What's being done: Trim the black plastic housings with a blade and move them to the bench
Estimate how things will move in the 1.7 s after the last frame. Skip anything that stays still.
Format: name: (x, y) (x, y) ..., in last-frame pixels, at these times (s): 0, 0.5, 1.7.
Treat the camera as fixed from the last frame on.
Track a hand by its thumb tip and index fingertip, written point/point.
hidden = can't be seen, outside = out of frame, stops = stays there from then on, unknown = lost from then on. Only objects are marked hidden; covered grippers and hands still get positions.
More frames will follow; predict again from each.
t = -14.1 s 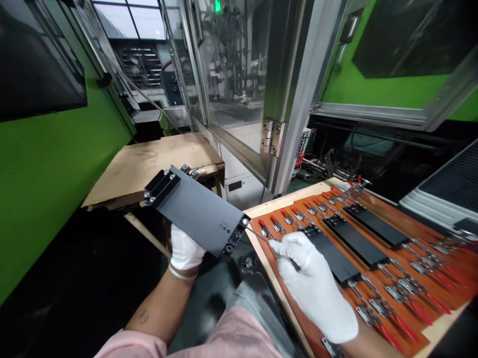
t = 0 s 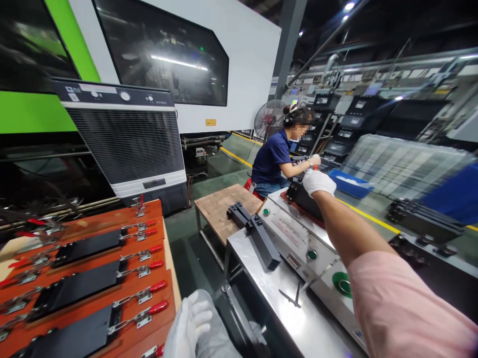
thin metal trimming blade: hidden (290, 248) (289, 303)
left hand: (188, 301)/(197, 297) (233, 258)/(230, 262) (258, 233)/(261, 234)

